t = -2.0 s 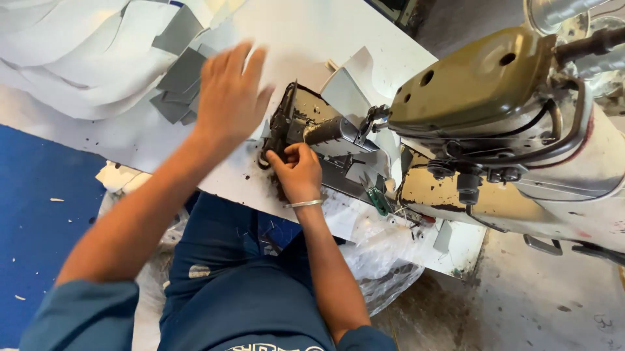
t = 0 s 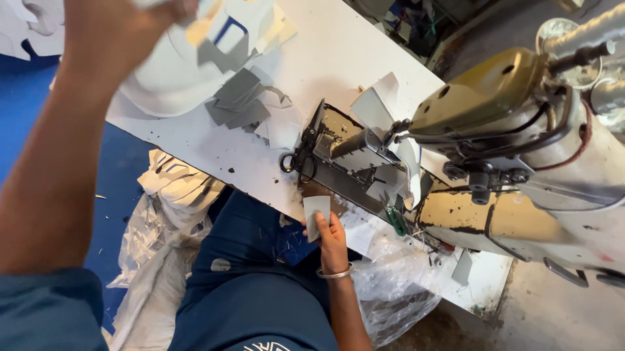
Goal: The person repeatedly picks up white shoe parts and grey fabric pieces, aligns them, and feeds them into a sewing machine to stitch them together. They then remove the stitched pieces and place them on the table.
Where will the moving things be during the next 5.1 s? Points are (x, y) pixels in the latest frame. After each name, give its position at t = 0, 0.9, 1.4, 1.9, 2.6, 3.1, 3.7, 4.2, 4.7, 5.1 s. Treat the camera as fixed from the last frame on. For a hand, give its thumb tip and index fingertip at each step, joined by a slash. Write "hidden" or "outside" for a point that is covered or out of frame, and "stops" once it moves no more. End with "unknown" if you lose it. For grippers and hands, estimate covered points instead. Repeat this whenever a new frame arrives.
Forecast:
white shoe upper: hidden (308, 212) (315, 220) (317, 220) (318, 218) (317, 224) (341, 215) (356, 183) (359, 174) (369, 168)
grey fabric piece: (316, 215) (356, 249) (325, 206) (307, 192) (307, 198) (303, 208) (344, 184) (364, 143) (365, 131) (373, 127)
right hand: (321, 215)/(313, 211) (357, 250)/(352, 247) (325, 214)/(323, 206) (310, 205)/(315, 192) (310, 218)/(315, 209) (306, 231)/(314, 224) (338, 215)/(350, 201) (363, 177)/(374, 162) (363, 175)/(387, 167) (378, 168)/(394, 153)

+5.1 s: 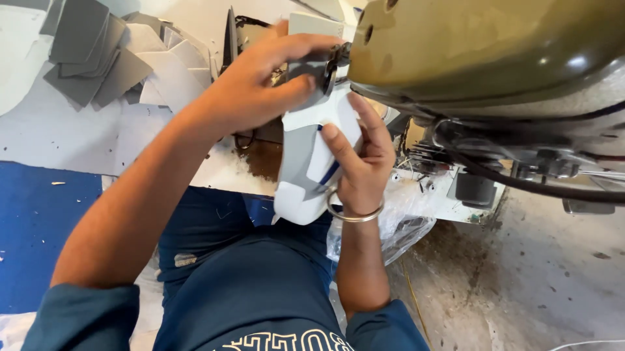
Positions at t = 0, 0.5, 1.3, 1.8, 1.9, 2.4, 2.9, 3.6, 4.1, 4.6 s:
black scissors: (230, 54) (230, 54) (230, 54) (258, 136) (238, 106) (258, 30) (243, 90) (235, 92) stops
white shoe upper: (322, 8) (322, 8) (220, 2) outside outside outside outside stops
white shoe upper: (314, 137) (344, 111) (308, 45) stops
grey fabric piece: (311, 63) (288, 53) (295, 38) stops
grey fabric piece: hidden hidden hidden hidden hidden hidden hidden (168, 106) (284, 189) (312, 195)
left hand: (311, 82)/(337, 49) (318, 93)/(316, 44) (239, 37)/(218, 29) unknown
right hand: (329, 130)/(352, 97) (366, 102)/(383, 88) (235, 137)/(252, 123) (244, 151)/(254, 156) (222, 140)/(247, 132) (234, 92)/(226, 86) (225, 120)/(247, 133) (230, 162)/(249, 134) (276, 200)/(276, 192) (313, 201)/(307, 199)

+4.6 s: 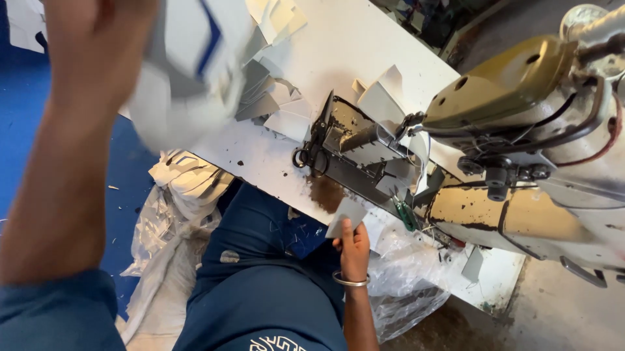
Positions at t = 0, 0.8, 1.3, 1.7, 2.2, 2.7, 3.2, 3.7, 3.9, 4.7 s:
white shoe upper: hidden (307, 197) (312, 201) (311, 201) (313, 198) (318, 206) (347, 203) (366, 170) (367, 162) (378, 149)
grey fabric piece: (346, 217) (336, 188) (309, 170) (304, 173) (304, 176) (309, 189) (350, 175) (374, 129) (375, 123) (386, 111)
right hand: (347, 221)/(340, 220) (338, 205)/(339, 200) (310, 187)/(313, 174) (308, 192)/(334, 175) (307, 199)/(316, 192) (310, 217)/(321, 209) (345, 207)/(362, 190) (370, 167)/(383, 150) (373, 163)/(389, 154) (387, 153)/(406, 139)

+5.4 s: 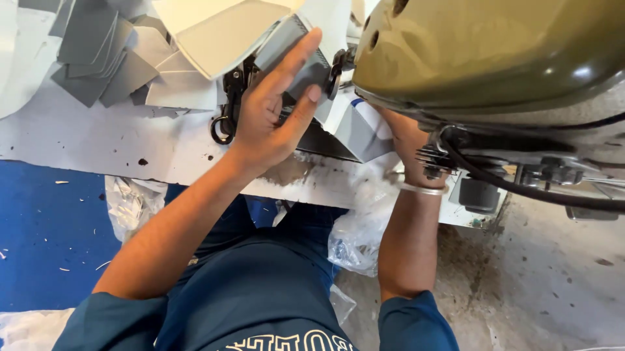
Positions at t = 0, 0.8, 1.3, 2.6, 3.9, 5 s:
black scissors: (233, 93) (233, 93) (234, 101) (257, 90) stops
white shoe upper: (227, 34) (215, 7) outside outside stops
white shoe upper: (347, 115) (324, 43) stops
grey fabric piece: (291, 54) (303, 41) stops
grey fabric piece: hidden hidden hidden hidden (196, 169) (286, 223)
left hand: (318, 94)/(313, 45) (209, 26)/(203, 10) outside (181, 1)/outside (207, 170)/(204, 154) unknown
right hand: (380, 94)/(395, 65) (246, 142)/(266, 131) (230, 133)/(246, 141) (228, 131)/(245, 123) unknown

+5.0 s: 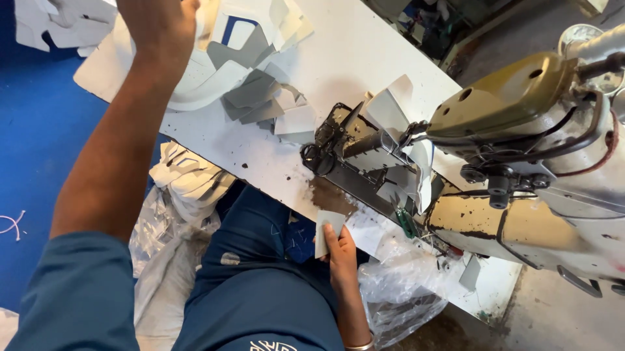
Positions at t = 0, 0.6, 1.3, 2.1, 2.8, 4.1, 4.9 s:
white shoe upper: hidden (306, 198) (319, 214) (319, 213) (325, 226) (364, 177) (378, 165)
grey fabric piece: (329, 232) (394, 224) (316, 185) (307, 189) (313, 210) (380, 133) (389, 120)
right hand: (330, 226)/(322, 227) (390, 231)/(392, 227) (322, 201)/(322, 192) (312, 209)/(318, 199) (317, 235)/(325, 223) (375, 170)/(389, 160) (391, 164)/(406, 152)

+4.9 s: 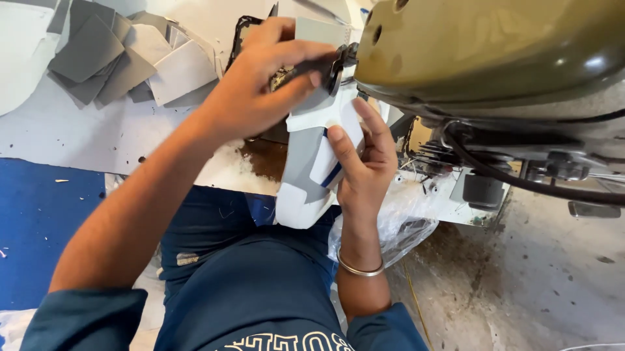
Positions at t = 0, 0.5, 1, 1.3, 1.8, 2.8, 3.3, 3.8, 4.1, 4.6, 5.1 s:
black scissors: (246, 99) (246, 99) (246, 99) (246, 99) (274, 100) (251, 97) (236, 108) stops
white shoe upper: (322, 10) (322, 10) (322, 10) (233, 28) outside outside outside outside outside outside hidden
white shoe upper: (317, 138) (366, 119) (352, 62) (323, 42) stops
grey fabric piece: (315, 63) (307, 53) (304, 36) stops
grey fabric piece: hidden hidden hidden hidden hidden hidden (219, 102) (272, 172) (281, 181) (288, 191) (310, 194)
left hand: (316, 81)/(332, 52) (333, 102)/(335, 51) (335, 76)/(328, 30) (225, 39)/(207, 22) outside outside (209, 120)/(206, 104) outside (29, 72)/outside unknown
right hand: (334, 132)/(356, 103) (379, 101)/(395, 72) (399, 98)/(427, 77) (256, 139)/(271, 133) (261, 122)/(269, 134) (243, 131)/(266, 130) (248, 153)/(256, 132) (275, 180)/(277, 170) (283, 187)/(284, 181) (291, 197)/(292, 190) (316, 198)/(316, 193)

